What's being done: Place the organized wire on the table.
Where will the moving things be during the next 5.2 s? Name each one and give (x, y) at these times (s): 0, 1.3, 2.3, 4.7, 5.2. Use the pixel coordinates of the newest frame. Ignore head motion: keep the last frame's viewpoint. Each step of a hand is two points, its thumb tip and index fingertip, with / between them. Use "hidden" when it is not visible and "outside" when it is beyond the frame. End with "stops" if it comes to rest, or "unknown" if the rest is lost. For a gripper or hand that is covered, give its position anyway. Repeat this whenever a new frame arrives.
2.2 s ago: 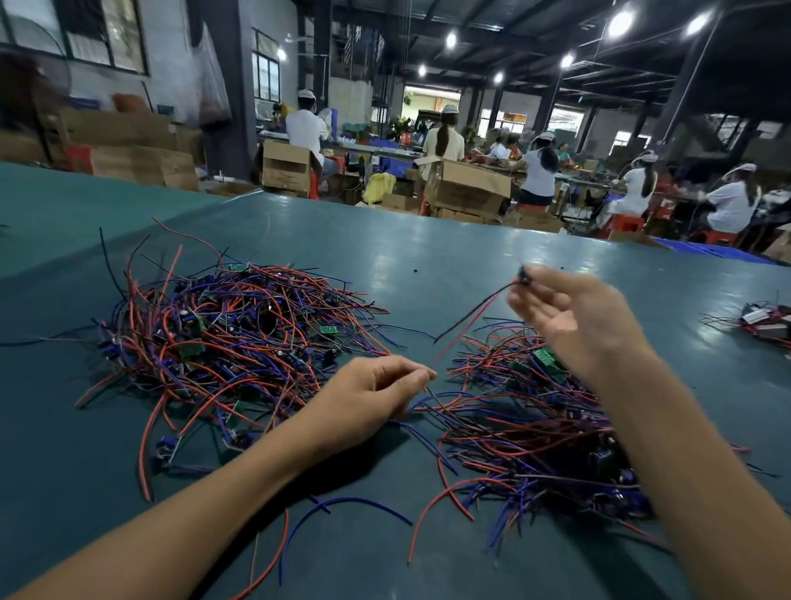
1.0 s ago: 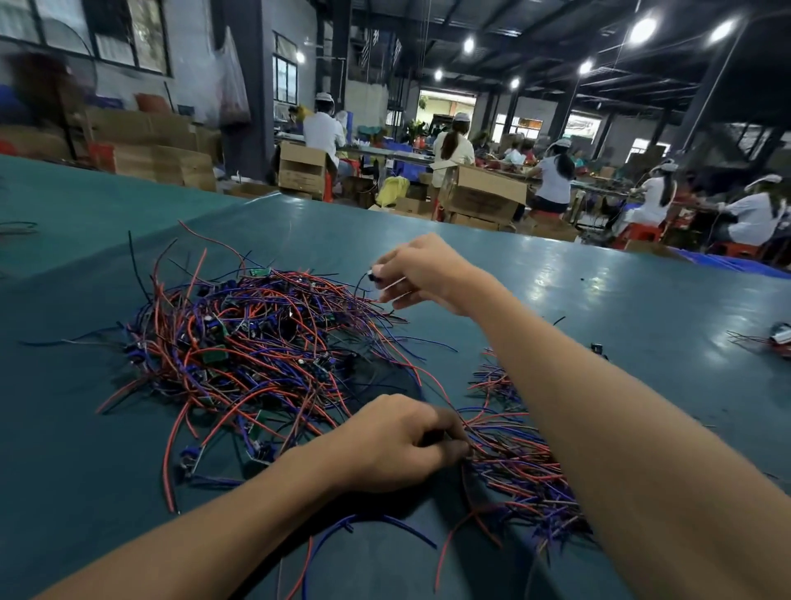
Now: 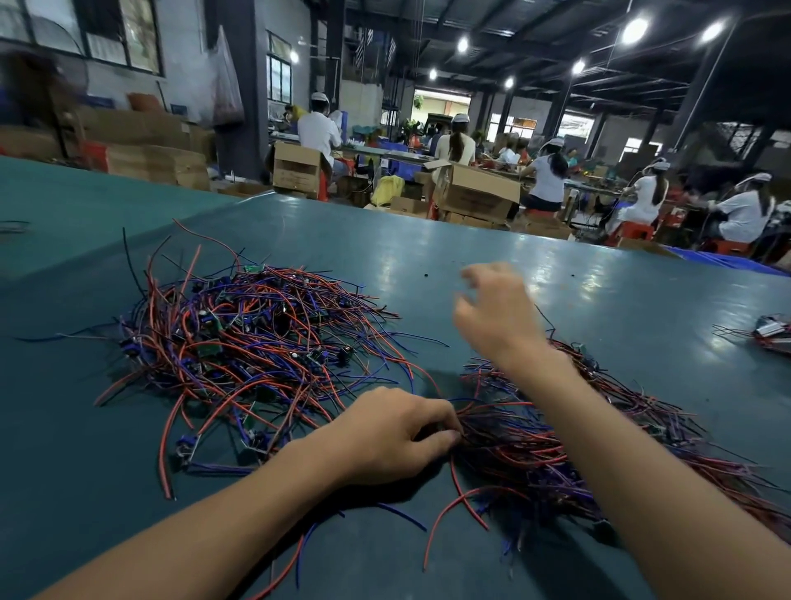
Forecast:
left hand: (458, 429)/(459, 425) (437, 390)/(441, 397) (438, 441)/(440, 423) unknown
right hand: (468, 300)/(466, 280) (499, 302)/(486, 300) (330, 354)/(324, 353) (306, 394)/(297, 379) (275, 358)/(285, 331)

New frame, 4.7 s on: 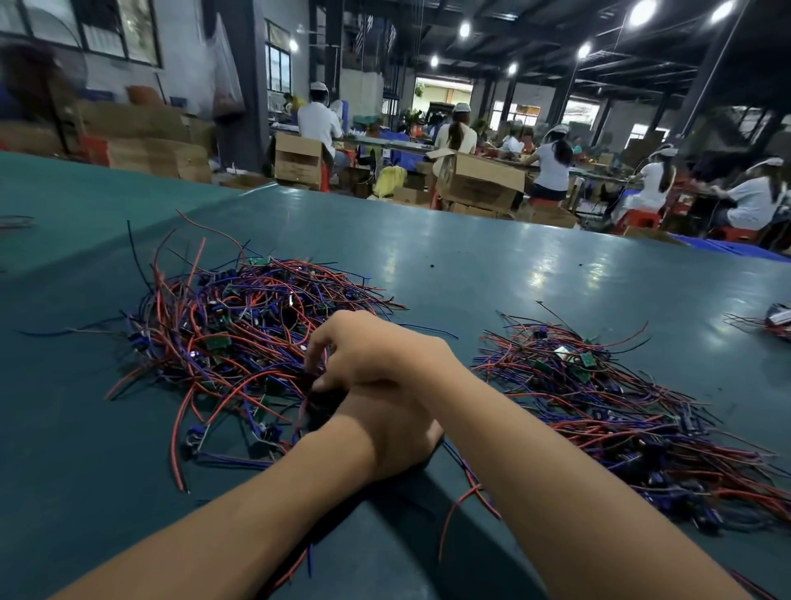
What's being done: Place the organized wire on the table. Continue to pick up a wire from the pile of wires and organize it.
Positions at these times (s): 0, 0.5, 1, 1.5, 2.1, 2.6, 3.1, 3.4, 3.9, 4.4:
small circuit board with red, blue and black wires: hidden hidden hidden (313, 309) (417, 187) (421, 349) (411, 384) (407, 391) (378, 400) (428, 375)
right hand: (315, 385)/(307, 370) (284, 349)/(293, 323) (367, 327)/(354, 319) (307, 320)/(297, 287) (425, 176)/(404, 175) (428, 352)/(423, 333) (411, 383)/(423, 358) (409, 389)/(412, 365) (381, 423)/(380, 424) (430, 353)/(439, 356)

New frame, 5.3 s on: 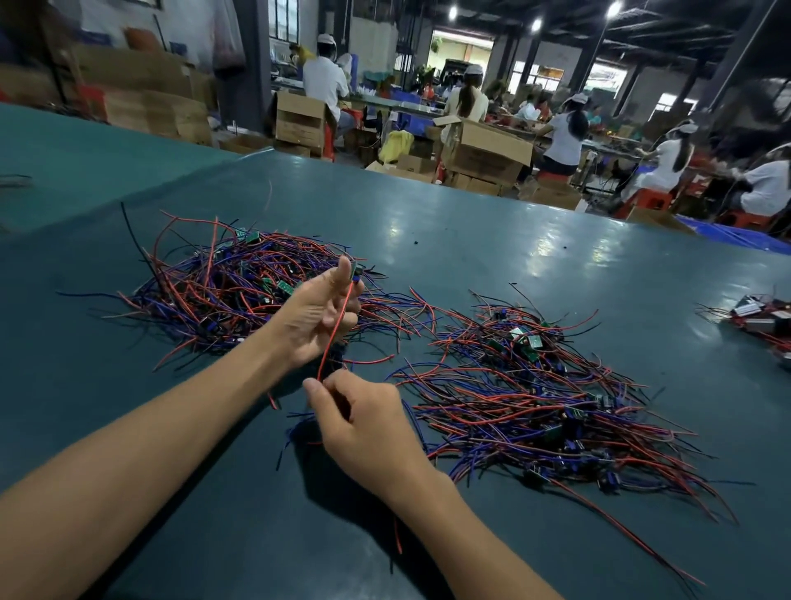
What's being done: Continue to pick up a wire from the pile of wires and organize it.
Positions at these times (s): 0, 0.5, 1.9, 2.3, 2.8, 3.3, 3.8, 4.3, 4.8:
small circuit board with red, blue and black wires: (355, 275) (346, 288) (358, 294) (365, 324) hidden hidden hidden hidden hidden
left hand: (350, 255)/(356, 280) (335, 284)/(347, 284) (359, 281)/(373, 284) (346, 277)/(357, 282) (449, 389)/(445, 374) (304, 299)/(291, 284) (313, 307)/(292, 287) (331, 296)/(310, 285) (360, 263)/(340, 256)
right hand: (309, 383)/(327, 414) (302, 397)/(315, 412) (319, 367)/(313, 402) (445, 370)/(442, 394) (708, 472)/(662, 402) (559, 316)/(507, 272) (458, 285)/(422, 250) (399, 303)/(369, 286) (397, 283)/(388, 289)

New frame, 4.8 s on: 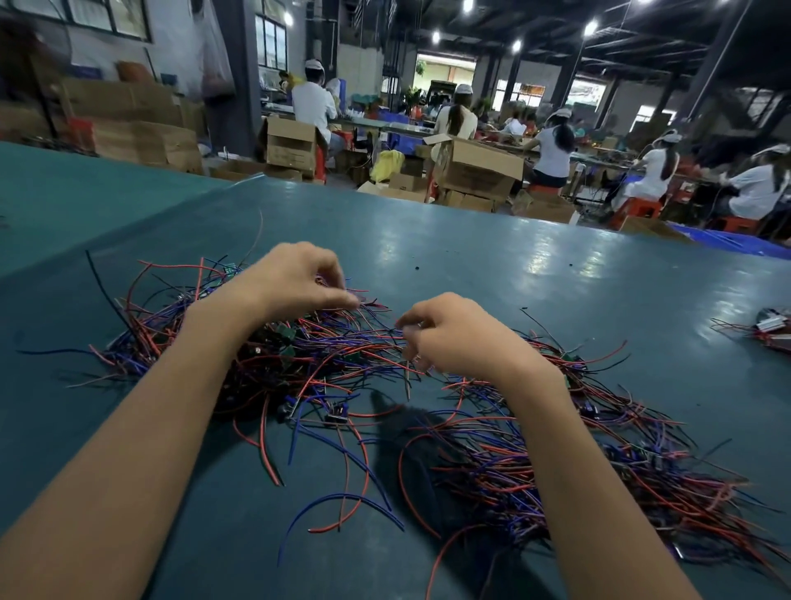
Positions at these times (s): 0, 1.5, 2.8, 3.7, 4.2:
small circuit board with red, blue and black wires: hidden (416, 280) (375, 269) (407, 269) (586, 402)
left hand: (365, 304)/(342, 295) (418, 272)/(425, 269) (366, 267)/(390, 262) (409, 295)/(408, 219) (516, 419)/(519, 412)
right hand: (408, 325)/(396, 330) (471, 246)/(458, 282) (444, 285)/(430, 308) (410, 262)/(399, 286) (619, 386)/(619, 393)

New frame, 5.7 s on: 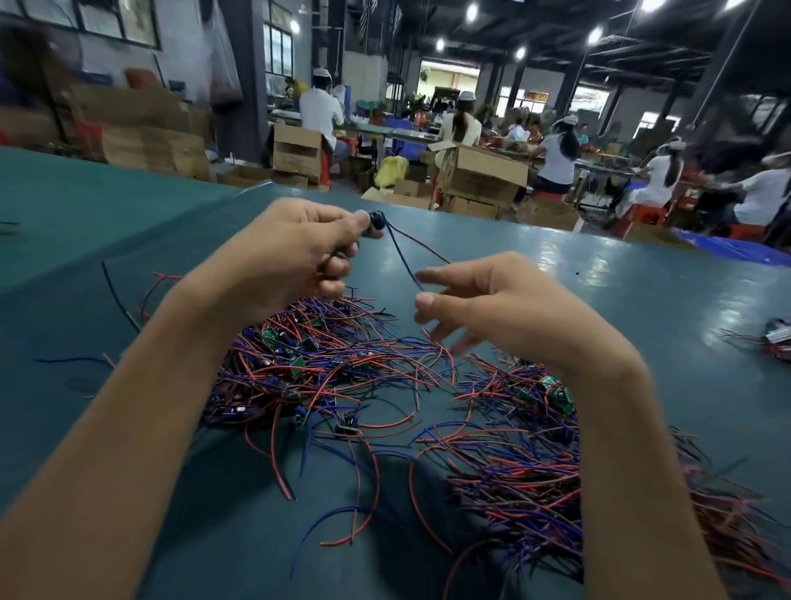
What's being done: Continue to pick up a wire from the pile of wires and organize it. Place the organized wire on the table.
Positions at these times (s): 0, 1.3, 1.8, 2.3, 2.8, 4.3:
small circuit board with red, blue and black wires: (377, 221) (431, 324) (424, 255) (408, 251) (357, 231) (472, 258)
left hand: (365, 221)/(380, 243) (442, 312)/(430, 341) (419, 251)/(430, 269) (407, 246)/(413, 260) (360, 225)/(364, 234) (462, 274)/(455, 255)
right hand: (420, 296)/(412, 280) (462, 253)/(458, 269) (507, 234)/(487, 298) (391, 285)/(381, 312) (381, 375)/(388, 404) (481, 258)/(473, 254)

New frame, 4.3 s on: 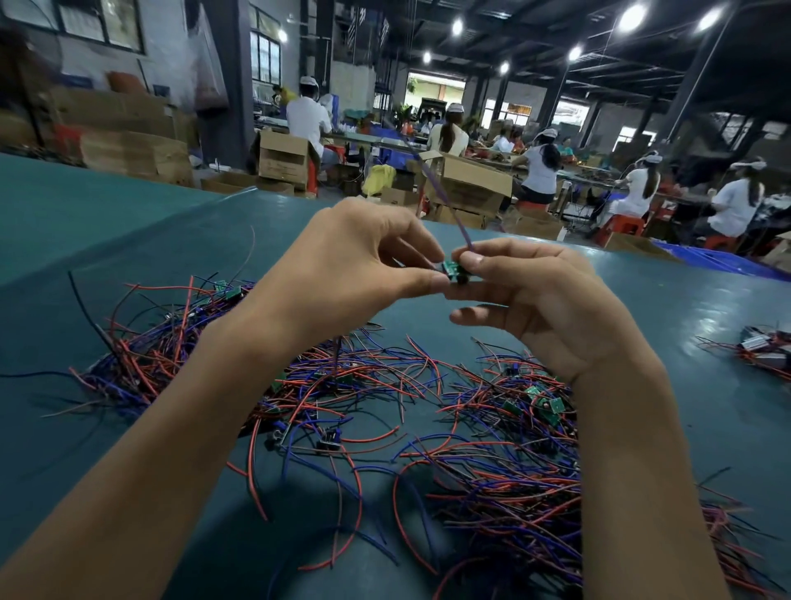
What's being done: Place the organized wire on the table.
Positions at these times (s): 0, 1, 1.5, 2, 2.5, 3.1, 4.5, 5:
small circuit board with red, blue and black wires: (454, 270) (660, 499) (630, 531) hidden hidden hidden hidden hidden
small circuit board with red, blue and black wires: hidden hidden hidden (321, 298) (366, 246) (363, 267) (436, 318) (409, 247)
left hand: (445, 285)/(438, 265) (494, 461)/(484, 488) (283, 393)/(269, 375) (330, 286)/(330, 291) (353, 240)/(381, 224) (376, 256)/(398, 244) (438, 318)/(445, 327) (407, 246)/(411, 260)
right hand: (464, 269)/(456, 265) (670, 507)/(672, 513) (537, 273)/(564, 270) (405, 300)/(401, 290) (435, 242)/(438, 237) (414, 258)/(397, 249) (489, 226)/(478, 247) (510, 223)/(475, 251)

